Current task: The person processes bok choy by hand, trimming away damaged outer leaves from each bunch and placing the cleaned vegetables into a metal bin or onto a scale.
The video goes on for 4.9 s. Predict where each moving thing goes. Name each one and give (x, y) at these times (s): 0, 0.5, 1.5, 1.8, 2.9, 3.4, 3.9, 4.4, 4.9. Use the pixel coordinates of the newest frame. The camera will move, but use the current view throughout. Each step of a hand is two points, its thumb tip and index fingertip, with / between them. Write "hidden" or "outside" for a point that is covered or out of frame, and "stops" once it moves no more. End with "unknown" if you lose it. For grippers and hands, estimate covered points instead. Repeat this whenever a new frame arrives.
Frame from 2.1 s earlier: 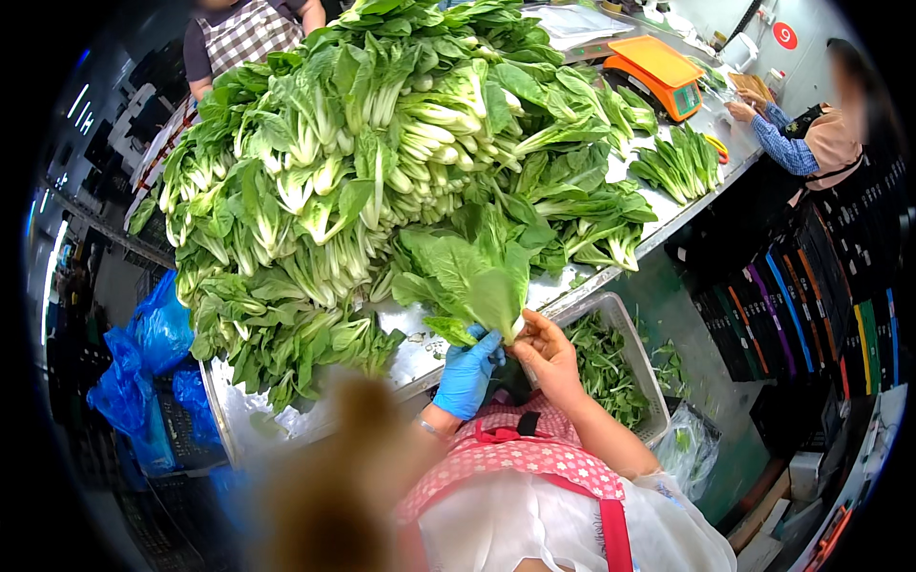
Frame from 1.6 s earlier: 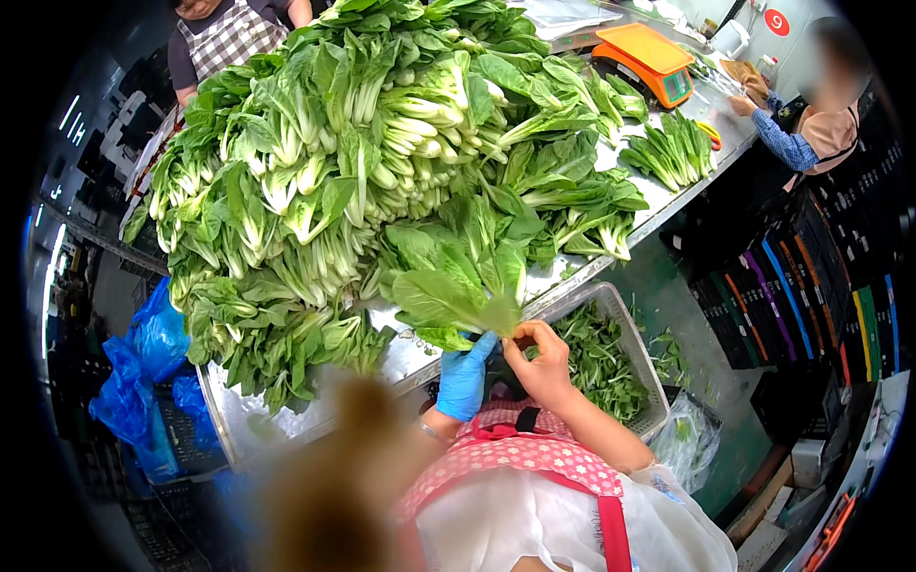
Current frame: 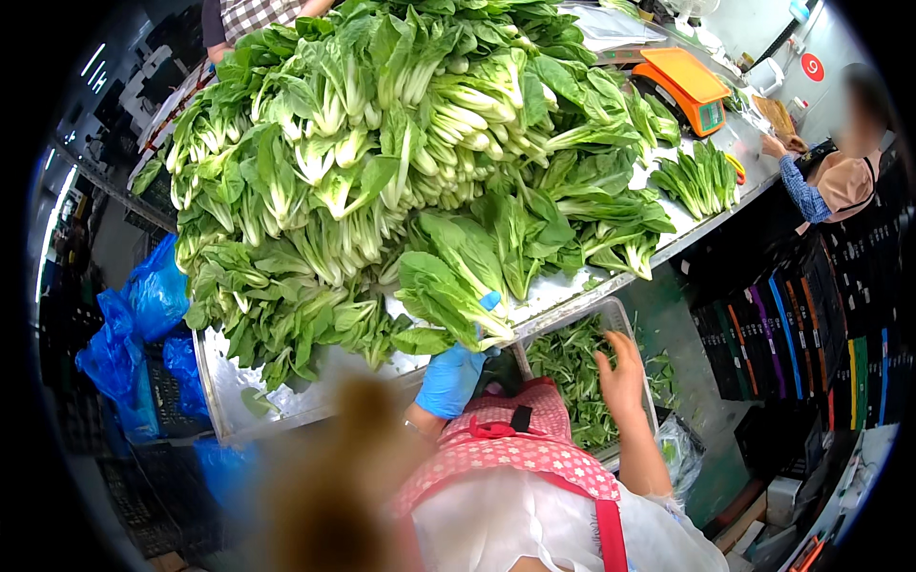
bunch of bok choy: (447, 303) (452, 308) (463, 290) (457, 287) (473, 296) (402, 296) (395, 306) (435, 295) (449, 293)
broad-leaved bok choy: hidden hidden hidden hidden hidden (506, 245) (523, 232) (484, 278) (518, 285)
left hand: (473, 326)/(480, 297) (497, 330)/(498, 307) (491, 328)/(490, 318) (490, 326)/(496, 314) (507, 345)/(508, 328) (436, 322)/(440, 298) (454, 335)/(438, 329) (498, 324)/(483, 313) (502, 333)/(488, 326)
right hand: (595, 350)/(603, 335) (595, 357)/(595, 352) (502, 334)/(503, 333) (508, 332)/(502, 335) (528, 340)/(526, 340) (538, 313)/(545, 305) (533, 293)/(536, 291) (544, 332)/(543, 328) (542, 339)/(535, 329)

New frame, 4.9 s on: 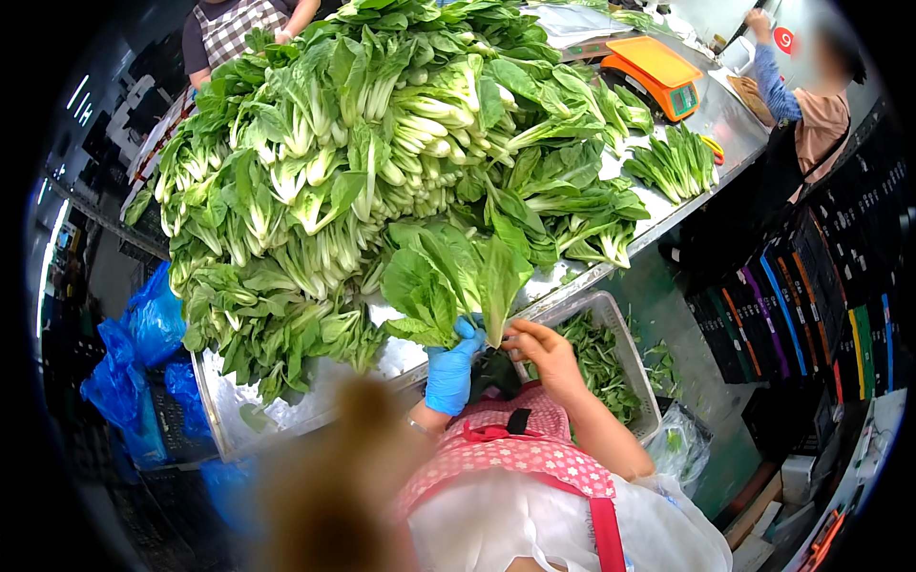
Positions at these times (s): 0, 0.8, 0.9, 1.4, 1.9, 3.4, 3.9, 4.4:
bunch of bok choy: (426, 297) (399, 308) (397, 309) (405, 314) (376, 314) (421, 295) (415, 294) (407, 308)
large leafy bok choy: hidden hidden hidden hidden (449, 272) (468, 262) (477, 265) (440, 270)
white-stemmed bok choy leaf: hidden (525, 300) (523, 300) (493, 399) (626, 345) hidden hidden hidden
left hand: (482, 334)/(466, 327) (461, 330)/(447, 325) (457, 328)/(445, 326) (462, 336)/(450, 321) (411, 331)/(404, 319) (479, 322)/(467, 326) (470, 321)/(461, 313) (468, 330)/(459, 318)
right hand: (524, 337)/(518, 328) (480, 329)/(478, 327) (479, 329)/(477, 327) (478, 354)/(479, 346) (591, 341)/(574, 343) (486, 338)/(497, 335) (496, 324)/(493, 314) (482, 337)/(487, 324)

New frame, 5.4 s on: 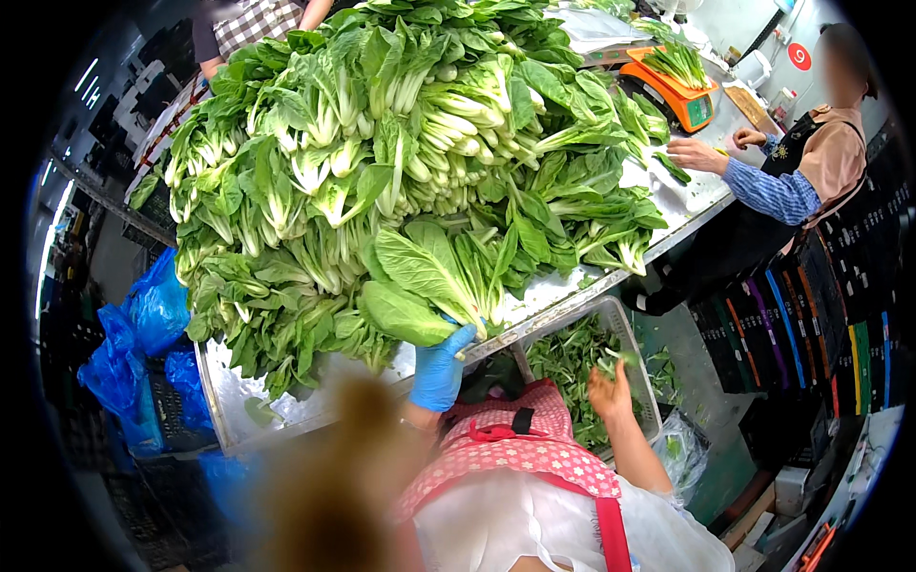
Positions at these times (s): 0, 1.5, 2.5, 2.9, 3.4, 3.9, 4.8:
bunch of bok choy: (418, 300) (408, 315) (415, 327) (422, 297) (401, 321) (396, 332) (370, 324)
leafy bok choy: hidden (459, 283) (475, 301) (477, 287) (463, 278) (461, 290) (384, 291)
left hand: (470, 329)/(458, 304) (451, 337)/(455, 322) (465, 346)/(459, 330) (463, 333)/(460, 323) (456, 341)/(445, 323) (452, 347)/(440, 331) (427, 342)/(419, 335)
right hand: (616, 357)/(596, 364) (493, 314)/(483, 315) (459, 292)/(457, 275) (501, 242)/(505, 237) (607, 314)/(621, 297) (478, 334)/(481, 343) (481, 323)/(490, 309)

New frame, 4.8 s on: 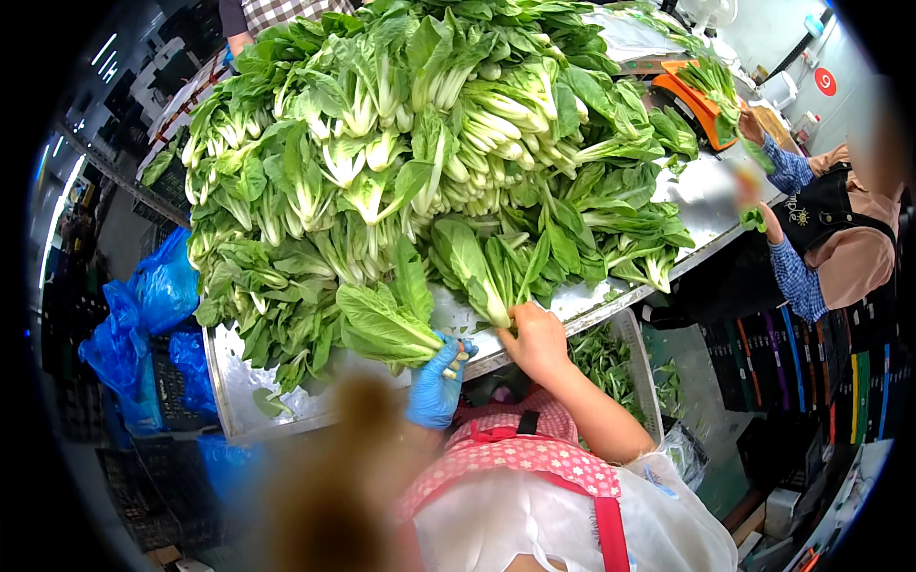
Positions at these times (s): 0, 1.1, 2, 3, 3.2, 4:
bunch of bok choy: (394, 323) (409, 317) (430, 314) (405, 302) (419, 302) (416, 314)
pale-veined bok choy: (508, 279) (570, 228) (477, 266) (420, 277) (445, 275) hidden
outer bok choy leaves: hidden (588, 259) (585, 406) (657, 333) (670, 399) hidden
left hand: (451, 345)/(443, 337) (471, 335)/(477, 322) (500, 337)/(489, 313) (468, 325)/(464, 308) (480, 334)/(462, 309) (470, 342)/(461, 323)
right hand: (505, 327)/(515, 314) (577, 279)/(568, 273) (512, 348)/(524, 345) (604, 343)/(602, 344) (646, 359)/(627, 364) (494, 328)/(492, 330)

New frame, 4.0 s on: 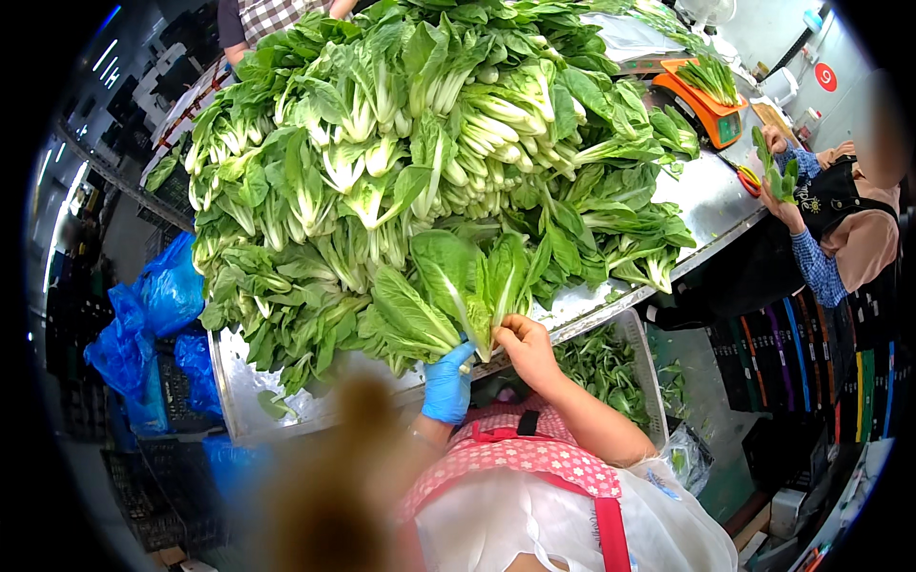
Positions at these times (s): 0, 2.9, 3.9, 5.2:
bunch of bok choy: (418, 317) (449, 316) (445, 319) (424, 316)
leafy bok choy: (465, 289) (476, 298) (493, 298) hidden
left hand: (471, 345)/(462, 326) (503, 362)/(509, 352) (505, 351)/(504, 331) (480, 344)/(472, 326)
right hand: (495, 331)/(493, 333) (512, 372)/(513, 364) (537, 339)/(520, 343) (496, 354)/(501, 347)

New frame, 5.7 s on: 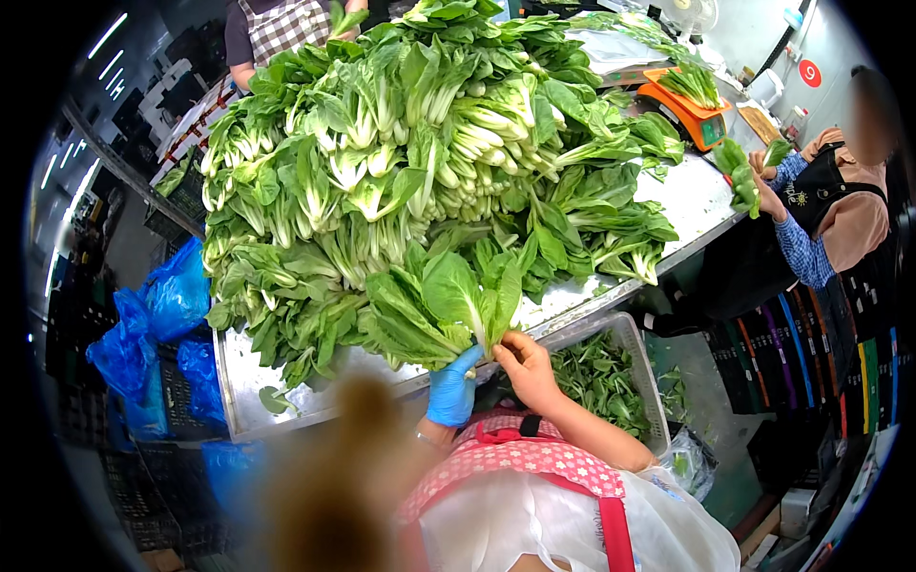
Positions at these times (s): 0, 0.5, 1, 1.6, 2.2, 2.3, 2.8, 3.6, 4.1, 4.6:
bunch of bok choy: (418, 317) (397, 317) (400, 312) (423, 311) (441, 314) (434, 317) (433, 308) (433, 298) (432, 299) (443, 280)
slender bok choy: hidden (495, 276) (496, 259) (492, 286) (478, 298) (469, 299) (461, 296) (458, 287) (454, 288) (466, 267)
small bok choy: hidden hidden hidden hidden (498, 277) (498, 277) (498, 277) (498, 277) (516, 260) (528, 246)
left hand: (477, 350)/(467, 328) (453, 347)/(446, 330) (451, 342)/(443, 328) (480, 342)/(473, 322) (483, 347)/(487, 337) (478, 348)/(484, 339) (475, 343)/(481, 337) (458, 331)/(467, 327) (455, 335)/(467, 332) (470, 314)/(477, 312)
right hand: (497, 350)/(496, 345) (499, 325)/(506, 319) (510, 299)/(514, 298) (503, 330)/(513, 330) (504, 343)/(507, 330) (500, 345)/(501, 334) (494, 344)/(493, 342) (551, 323)/(554, 323) (540, 295)/(540, 287) (544, 289)/(547, 275)

